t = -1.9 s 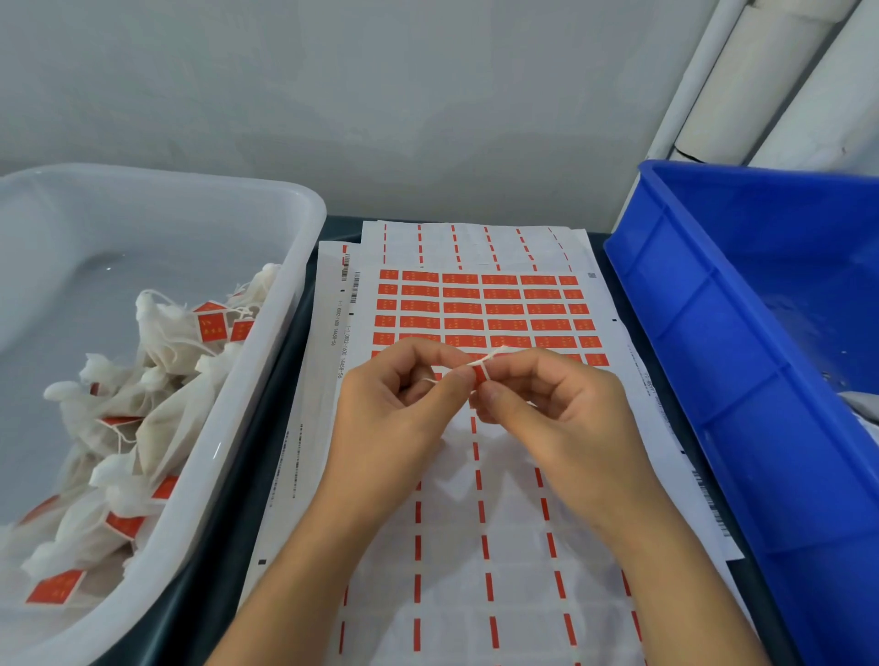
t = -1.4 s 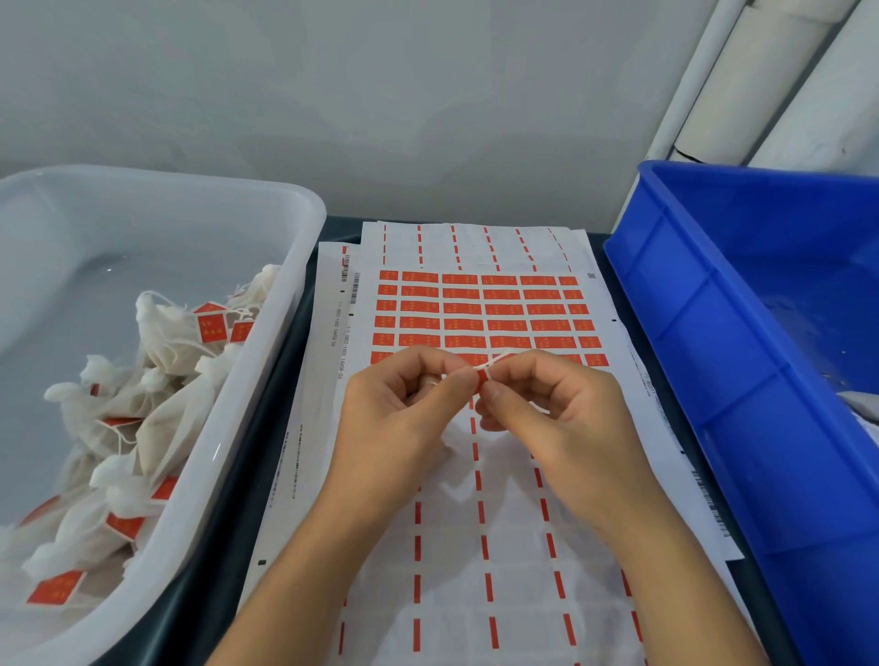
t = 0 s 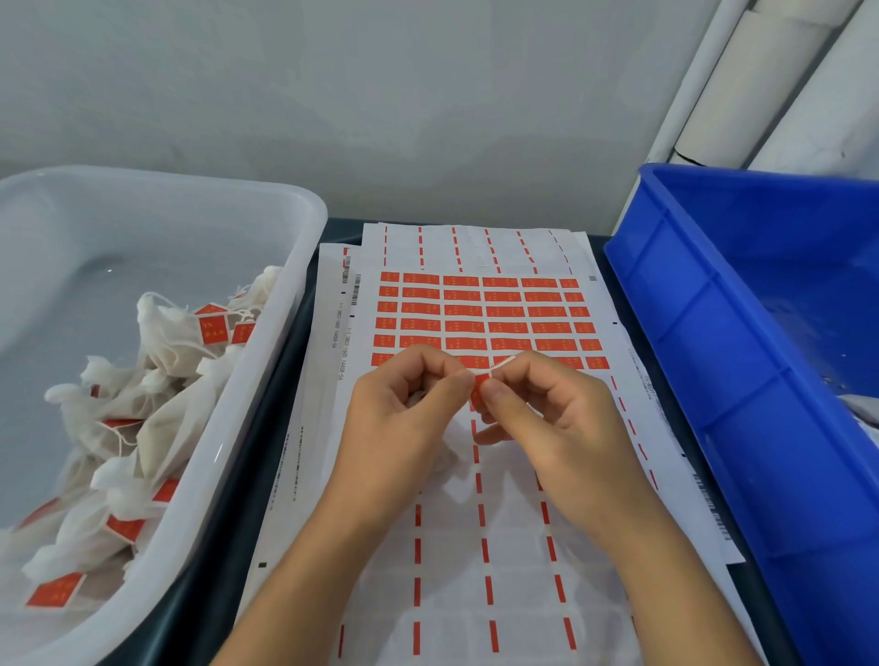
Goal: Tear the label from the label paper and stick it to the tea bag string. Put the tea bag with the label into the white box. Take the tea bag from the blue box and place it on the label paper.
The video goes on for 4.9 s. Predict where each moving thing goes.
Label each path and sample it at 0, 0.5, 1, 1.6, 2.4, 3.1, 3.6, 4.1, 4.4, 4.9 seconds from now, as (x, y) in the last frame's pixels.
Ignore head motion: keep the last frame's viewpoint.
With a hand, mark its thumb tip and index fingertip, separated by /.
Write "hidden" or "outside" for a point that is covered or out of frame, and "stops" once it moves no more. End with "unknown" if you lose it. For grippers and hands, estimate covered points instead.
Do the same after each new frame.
white tea bag: (442, 456) (439, 454) (446, 450) (279, 367) (198, 382) (145, 392) stops
red label: (479, 391) (490, 393) (506, 364) (277, 315) (221, 355) (186, 381) stops
white tea bag: hidden hidden hidden hidden hidden hidden outside outside (710, 347) (493, 406)
left hand: (470, 377)/(479, 393) (481, 378)/(491, 393) (465, 389)/(455, 393) (243, 288)/(246, 302) (215, 344)/(252, 335) (629, 416)/(637, 377) outside outside (717, 328)/(693, 327) (483, 381)/(480, 393)
right hand: (484, 386)/(471, 394) (494, 377)/(487, 384) (516, 349)/(511, 346) (269, 299)/(270, 295) (265, 307)/(257, 310) (621, 361)/(619, 360) outside outside (755, 284)/(743, 287) (527, 381)/(524, 384)

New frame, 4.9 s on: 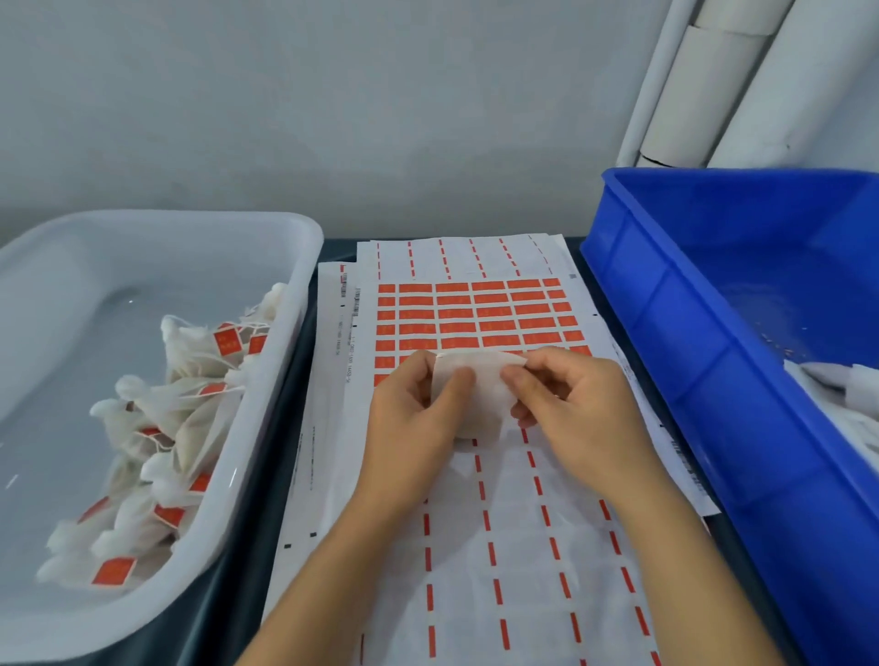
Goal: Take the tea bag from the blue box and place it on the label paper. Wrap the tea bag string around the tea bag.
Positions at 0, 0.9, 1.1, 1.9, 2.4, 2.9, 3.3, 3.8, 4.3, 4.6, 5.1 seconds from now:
white tea bag: (479, 393) (476, 386) (459, 387) (458, 382) (455, 399) (481, 412) (477, 405) (464, 395) (474, 393) (441, 382) (456, 397)
left hand: (469, 372)/(467, 383) (431, 353)/(454, 358) (424, 357)/(461, 363) (463, 364)/(458, 363) (474, 371)/(473, 372) (510, 418)/(499, 433) (503, 408)/(498, 414) (464, 364)/(485, 391) (478, 373)/(499, 414) (441, 349)/(478, 364) (492, 389)/(506, 387)
right hand: (506, 369)/(504, 371) (485, 359)/(500, 335) (421, 408)/(438, 353) (493, 347)/(483, 334) (509, 340)/(498, 338) (574, 318)/(554, 334) (595, 315)/(573, 326) (494, 354)/(483, 312) (506, 365)/(508, 352) (480, 368)/(478, 364) (473, 375)/(474, 370)

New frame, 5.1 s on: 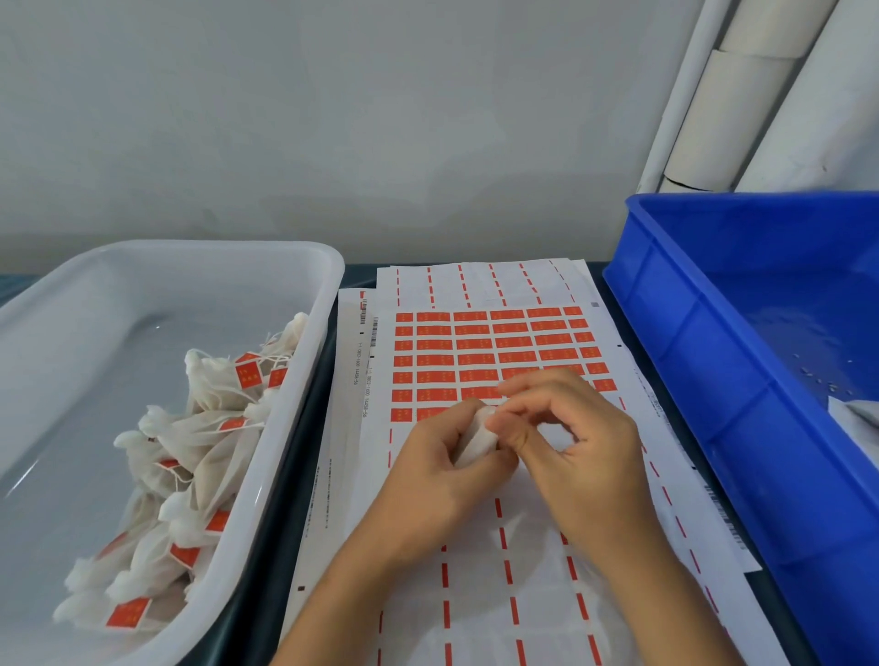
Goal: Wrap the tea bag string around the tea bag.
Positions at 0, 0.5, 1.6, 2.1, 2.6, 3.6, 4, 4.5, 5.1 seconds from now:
white tea bag: (477, 437) (471, 434) (470, 419) (490, 424) (470, 436) (480, 433) (475, 430) (476, 435) (462, 435)
left hand: (515, 429)/(530, 427) (497, 422)/(503, 421) (487, 403)/(494, 411) (506, 412)/(520, 441) (486, 401)/(508, 426) (497, 414)/(505, 432) (492, 407)/(512, 410) (527, 436)/(519, 411) (496, 411)/(503, 421)
right hand: (495, 415)/(496, 409) (501, 420)/(500, 414) (510, 397)/(500, 393) (515, 404)/(511, 401) (498, 425)/(495, 406) (514, 417)/(510, 420) (515, 404)/(511, 412) (525, 400)/(516, 404) (511, 417)/(494, 387)

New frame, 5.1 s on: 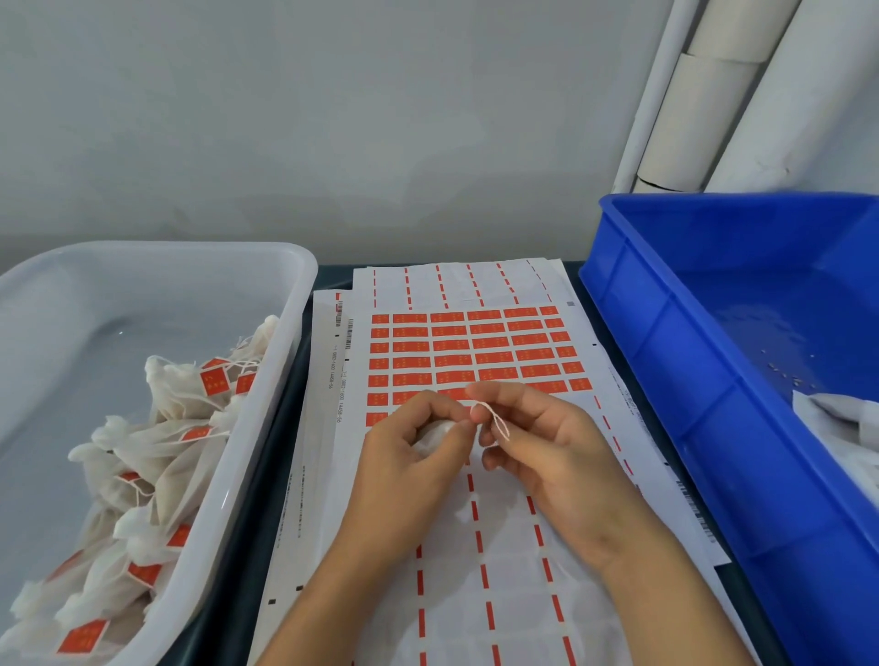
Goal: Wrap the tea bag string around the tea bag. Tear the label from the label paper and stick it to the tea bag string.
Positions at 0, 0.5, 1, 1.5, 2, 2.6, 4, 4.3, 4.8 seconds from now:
white tea bag: (437, 438) (439, 437) (449, 444) (450, 453) (455, 454) (461, 456) (441, 442) (441, 446) (440, 456)
sheet of red labels: (483, 474) (483, 474) (483, 474) (483, 474) (483, 474) (483, 474) (455, 480) stops
left hand: (471, 413)/(477, 423) (475, 417)/(481, 424) (494, 419)/(493, 436) (488, 425)/(495, 442) (495, 423)/(494, 448) (445, 394)/(454, 408) (433, 393)/(443, 405) stops
right hand: (487, 419)/(468, 389) (489, 406)/(478, 402) (533, 387)/(532, 395) (507, 390)/(507, 393) (528, 389)/(524, 388) (490, 416)/(522, 395) (437, 401)/(488, 387) stops

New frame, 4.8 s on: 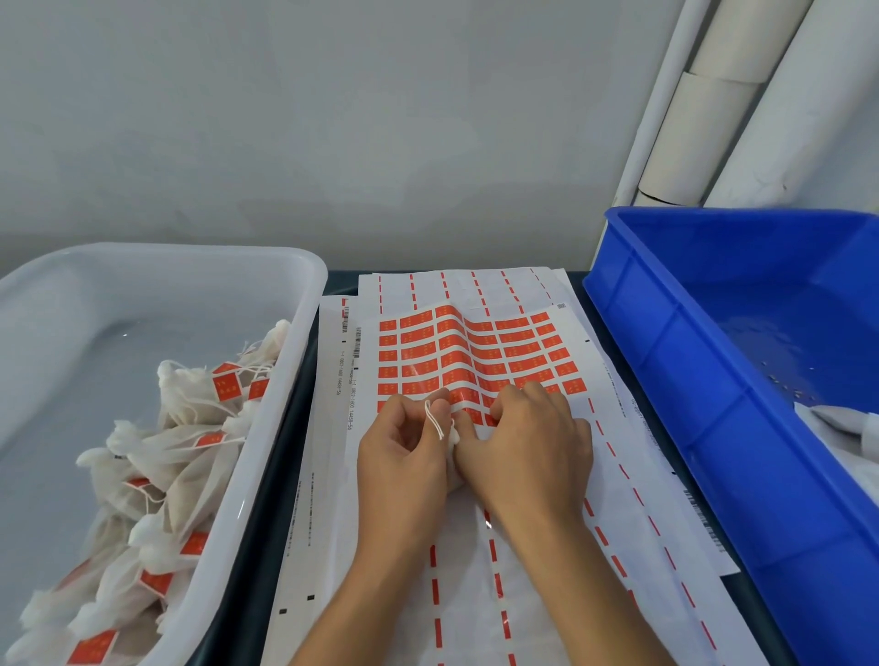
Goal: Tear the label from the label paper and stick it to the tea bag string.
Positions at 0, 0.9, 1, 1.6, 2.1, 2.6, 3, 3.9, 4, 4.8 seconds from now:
white tea bag: (452, 464) (454, 463) (452, 463) (450, 464) (452, 464) (448, 455) (456, 455) (455, 456) (453, 455) (462, 494)
red label: hidden (495, 418) (497, 417) (527, 390) (555, 365) (535, 363) (521, 368) (545, 364) (554, 364) (495, 410)
sheet of red labels: (470, 492) (476, 487) (475, 487) (474, 488) (495, 476) stops
left hand: (442, 396)/(453, 419) (433, 393)/(440, 422) (430, 392)/(437, 422) (431, 392)/(438, 414) (446, 392)/(451, 404) (491, 419)/(492, 428) (505, 426)/(496, 417) (489, 434)/(494, 447) (486, 430)/(491, 444) (475, 414)/(489, 430)
right hand: (450, 407)/(495, 392) (465, 399)/(493, 399) (457, 401)/(491, 398) (461, 408)/(479, 403) (567, 357)/(565, 368) (532, 400)/(530, 379) (503, 422)/(518, 395) (533, 397)/(539, 382) (551, 387)/(547, 379) (496, 413)/(494, 405)

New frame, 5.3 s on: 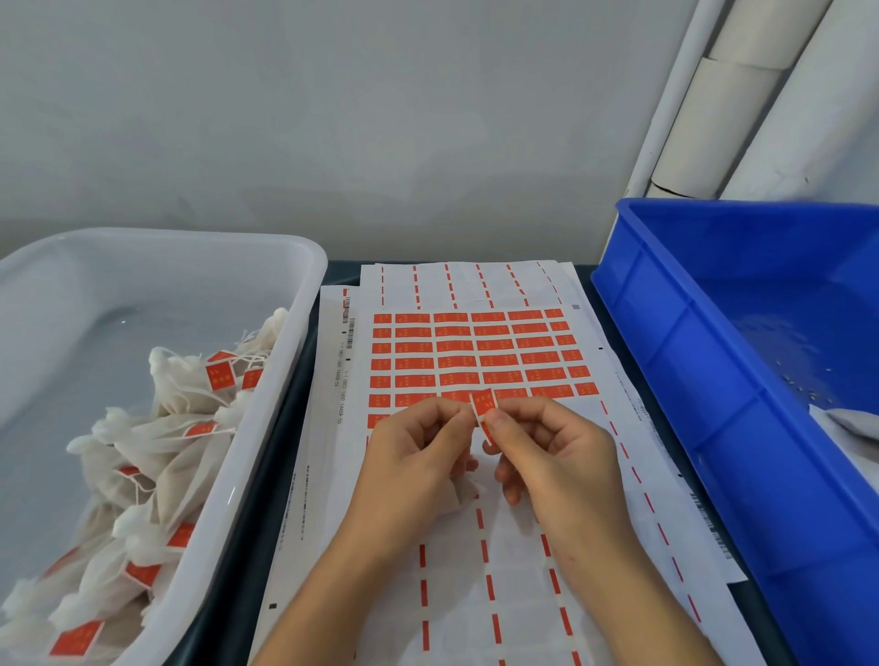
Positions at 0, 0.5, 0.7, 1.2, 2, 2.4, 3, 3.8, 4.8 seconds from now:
white tea bag: (459, 492) (449, 480) (452, 481) (451, 480) (433, 447) (436, 448) (439, 445) (437, 446) (432, 442)
red label: (485, 411) (485, 418) (473, 415) (471, 420) (474, 419) (485, 424) (498, 422) (504, 434) (494, 436)
left hand: (469, 407)/(489, 428) (478, 419)/(490, 438) (467, 407)/(481, 424) (471, 413)/(481, 432) (478, 413)/(482, 435) (485, 422)/(483, 441) (503, 430)/(502, 414) (489, 426)/(495, 430) (479, 422)/(489, 430)
right hand: (488, 415)/(489, 409) (492, 417)/(490, 413) (524, 404)/(519, 383) (484, 440)/(465, 423) (499, 429)/(486, 430) (496, 425)/(492, 429) (509, 417)/(503, 423) (523, 404)/(510, 412) (499, 422)/(496, 410)

